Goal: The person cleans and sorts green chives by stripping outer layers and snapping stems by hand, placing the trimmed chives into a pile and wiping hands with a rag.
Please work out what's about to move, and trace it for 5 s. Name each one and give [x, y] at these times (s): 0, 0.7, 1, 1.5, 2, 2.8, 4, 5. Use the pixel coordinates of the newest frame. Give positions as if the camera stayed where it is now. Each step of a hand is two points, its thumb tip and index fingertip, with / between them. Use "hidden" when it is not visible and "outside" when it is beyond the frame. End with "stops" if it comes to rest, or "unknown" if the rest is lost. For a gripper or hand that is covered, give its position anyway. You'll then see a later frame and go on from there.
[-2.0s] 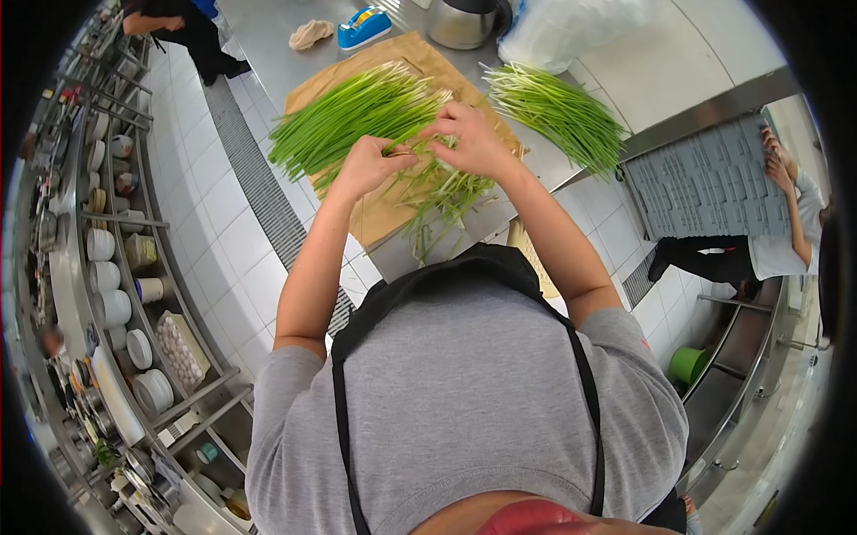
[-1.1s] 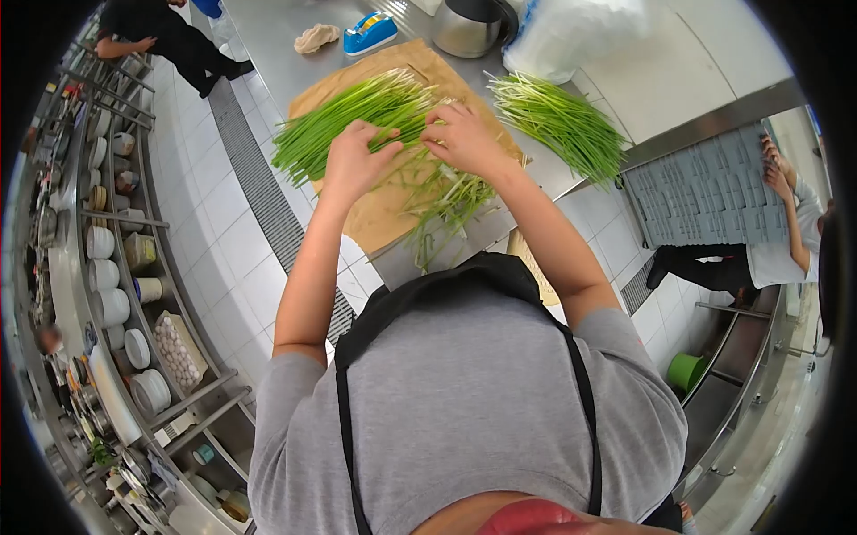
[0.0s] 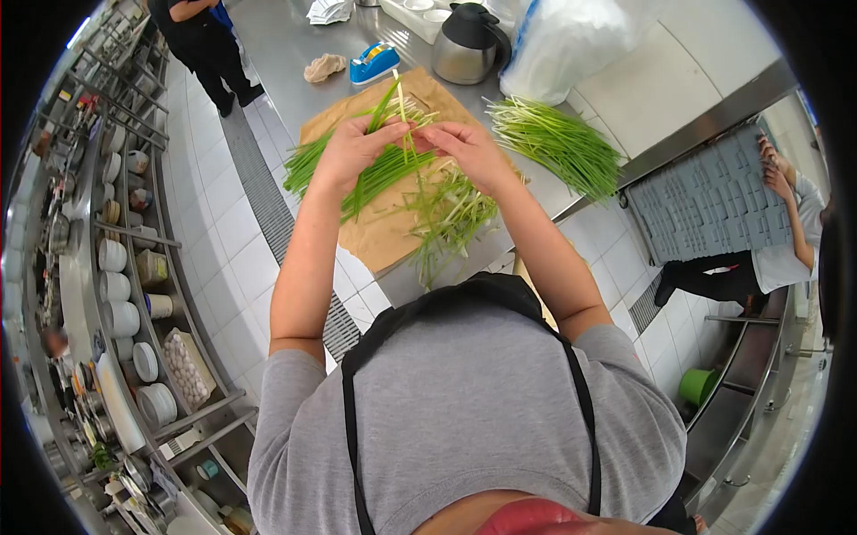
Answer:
small bunch of green chive leaves: [371, 134] [377, 138] [378, 155] [361, 162] [364, 178] [371, 179] [357, 177] [404, 175]
pale-stemmed chive stalk: [407, 134] [410, 134] [412, 143] [397, 150] [397, 160] [412, 169] [438, 138] [448, 143]
left hand: [406, 123]/[410, 126] [413, 134]/[417, 128] [411, 155]/[414, 146] [392, 158]/[394, 155] [401, 169]/[402, 165] [407, 180]/[407, 175] [391, 171]/[390, 169] [443, 171]/[441, 170]
right hand: [425, 138]/[418, 138] [423, 146]/[422, 146] [433, 143]/[436, 137] [447, 155]/[448, 154] [419, 170]/[412, 159] [431, 147]/[430, 142] [442, 133]/[450, 138] [454, 122]/[445, 123]

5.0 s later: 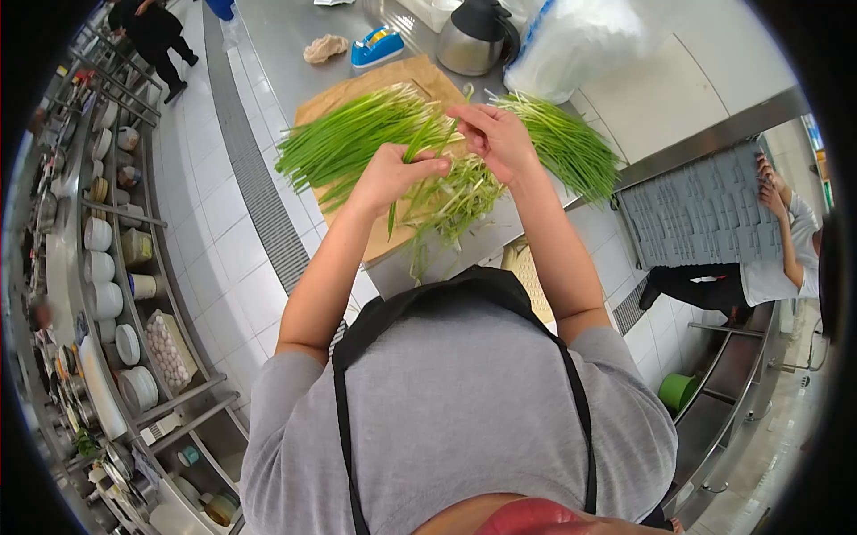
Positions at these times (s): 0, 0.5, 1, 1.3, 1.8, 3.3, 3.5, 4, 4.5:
small bunch of green chive leaves: [404, 163] [386, 173] [370, 198] [335, 221] [268, 369] [344, 309] [346, 305] [338, 311] [282, 327]
pale-stemmed chive stalk: [453, 134] hidden hidden hidden hidden [347, 305] [347, 301] [340, 309] [288, 308]
left hand: [446, 162]/[443, 160] [426, 176]/[423, 180] [406, 200]/[403, 204] [365, 214]/[371, 213] [252, 348]/[259, 338] [351, 306]/[349, 314] [352, 305]/[352, 309] [345, 311]/[346, 315] [291, 318]/[291, 314]
right hand: [461, 112]/[450, 113] [484, 98]/[479, 99] [460, 154]/[444, 140] [450, 148]/[442, 142] [385, 223]/[387, 218] [399, 285]/[401, 287] [376, 283]/[383, 288] [395, 295]/[401, 283] [350, 317]/[342, 312]

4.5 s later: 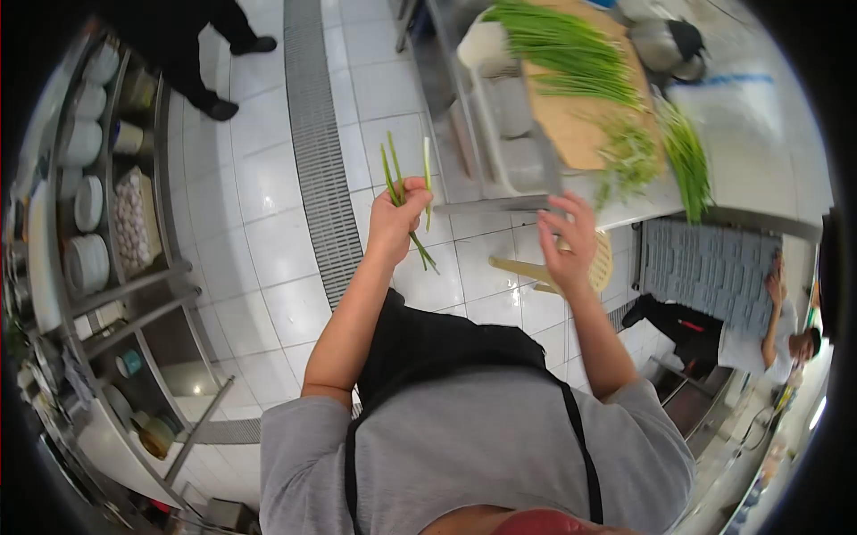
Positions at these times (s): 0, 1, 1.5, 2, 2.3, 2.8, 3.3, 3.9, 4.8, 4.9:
small bunch of green chive leaves: [400, 203] [657, 125] [615, 122] [590, 83] [585, 58] [599, 93] [629, 114] [678, 104] [683, 132] [681, 125]
pale-stemmed chive stalk: [427, 181] [674, 118] [639, 96] [595, 73] [592, 44] [614, 90] [644, 124] [692, 111] [691, 126] [695, 125]
left hand: [429, 196]/[425, 190] [674, 143]/[665, 139] [642, 134]/[633, 132] [616, 97]/[610, 102] [612, 71]/[605, 76] [611, 108]/[598, 106] [652, 120]/[643, 116] [691, 113]/[685, 117] [697, 123]/[692, 126] [693, 111]/[690, 113]
right hand: [544, 224]/[546, 213] [687, 130]/[678, 131] [669, 96]/[668, 76] outside outside [658, 53]/[653, 45] [653, 129]/[649, 119] [703, 111]/[692, 103] [703, 110]/[694, 103] [712, 116]/[709, 109]

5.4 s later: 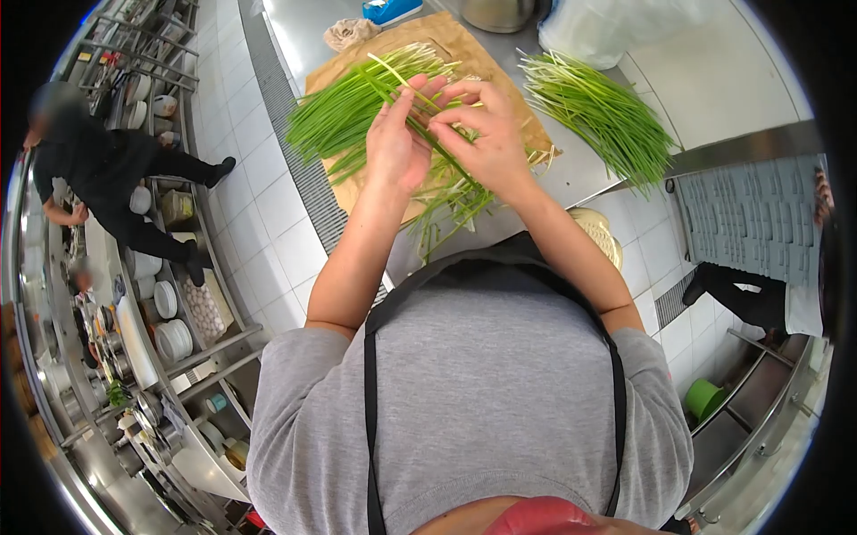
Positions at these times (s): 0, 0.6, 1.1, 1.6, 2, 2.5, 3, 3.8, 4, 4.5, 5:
small bunch of green chive leaves: [422, 130] [437, 137] [434, 144] [454, 136] [526, 117] [471, 138] [546, 116] [604, 89] hidden hidden hidden
pale-stemmed chive stalk: [418, 94] [463, 124] [458, 131] [467, 131] [497, 157] [463, 124] [471, 114] hidden hidden hidden hidden
left hand: [405, 90]/[423, 78] [459, 124]/[475, 125] [450, 121]/[467, 131] [466, 131]/[468, 148] [486, 155]/[485, 180] [463, 130]/[468, 150] [460, 134]/[469, 155] [450, 160]/[454, 179] [426, 159]/[433, 176] [438, 171]/[434, 178] [408, 155]/[404, 138]
right hand: [440, 127]/[443, 119] [450, 94]/[447, 105] [444, 111]/[441, 132] [475, 101]/[457, 110] [558, 66]/[545, 78] [471, 100]/[461, 108] [526, 85]/[521, 87] [583, 69]/[586, 61] [600, 56]/[604, 54] [627, 79]/[629, 79] [586, 85]/[587, 82]

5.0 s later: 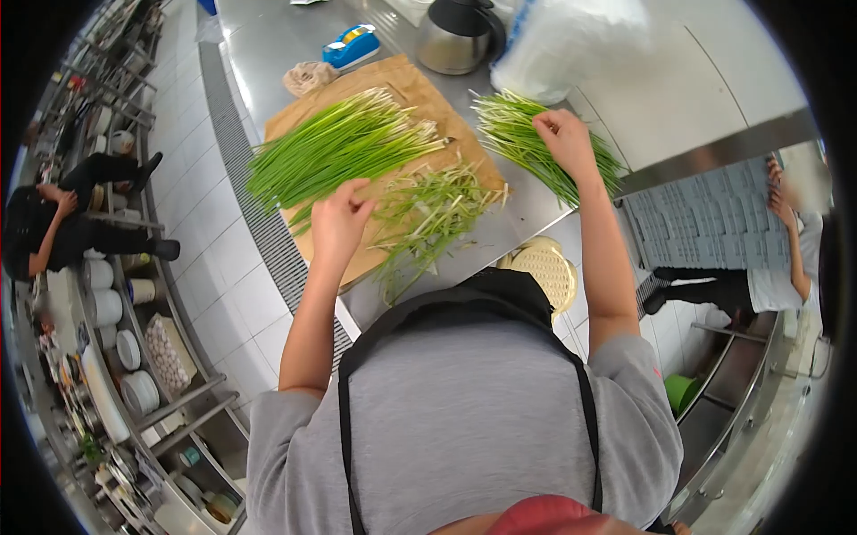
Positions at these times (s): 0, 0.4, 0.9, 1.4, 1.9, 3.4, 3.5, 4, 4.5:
pair of chive stalks: hidden [358, 147] [413, 159] [414, 185] [409, 191] [407, 192] [411, 195] [383, 186] [408, 175]
left hand: [372, 205]/[367, 188] [371, 143]/[367, 140] [409, 171]/[399, 164] [422, 183]/[421, 181] [414, 183]/[414, 183] [411, 196]/[411, 197] [413, 198]/[411, 200] [383, 180]/[385, 180] [411, 174]/[415, 175]
right hand: [538, 125]/[539, 122] [459, 175]/[460, 173] [431, 140]/[425, 144] [430, 170]/[428, 176] [434, 175]/[436, 174] [456, 143]/[457, 134] [448, 151]/[447, 141] [468, 139]/[460, 130] [424, 146]/[413, 147]

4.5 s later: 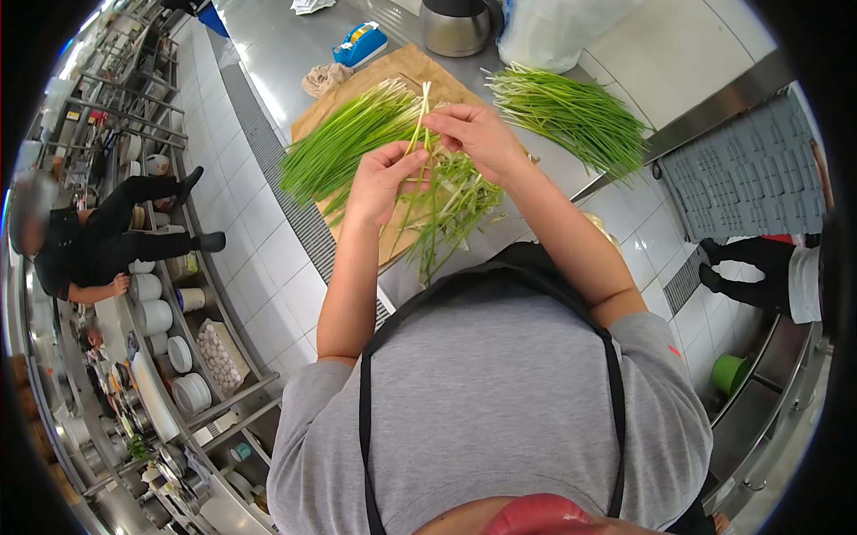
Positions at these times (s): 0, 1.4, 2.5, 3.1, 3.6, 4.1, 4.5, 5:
pair of chive stalks: [419, 151] [551, 123] [490, 148] [492, 147] [499, 145] [514, 125] [517, 135] [505, 137]
single chive stalk: hidden [385, 140] [424, 135] [429, 137] [427, 130] [468, 110] [481, 130] [489, 137]
single chive stalk: hidden hidden hidden hidden hidden [399, 124] [428, 122] [399, 143]
left hand: [421, 150]/[427, 150] [398, 139]/[394, 131] [413, 127]/[415, 129] [422, 127]/[423, 128] [427, 130]/[426, 131] [426, 122]/[415, 106] [441, 115]/[450, 120] [401, 128]/[411, 131]
right hand: [429, 122]/[421, 124] [534, 54]/[519, 62] [432, 119]/[436, 123] [436, 113]/[440, 120] [447, 111]/[453, 109] [470, 76]/[473, 83] [463, 97]/[462, 88] [452, 112]/[450, 105]

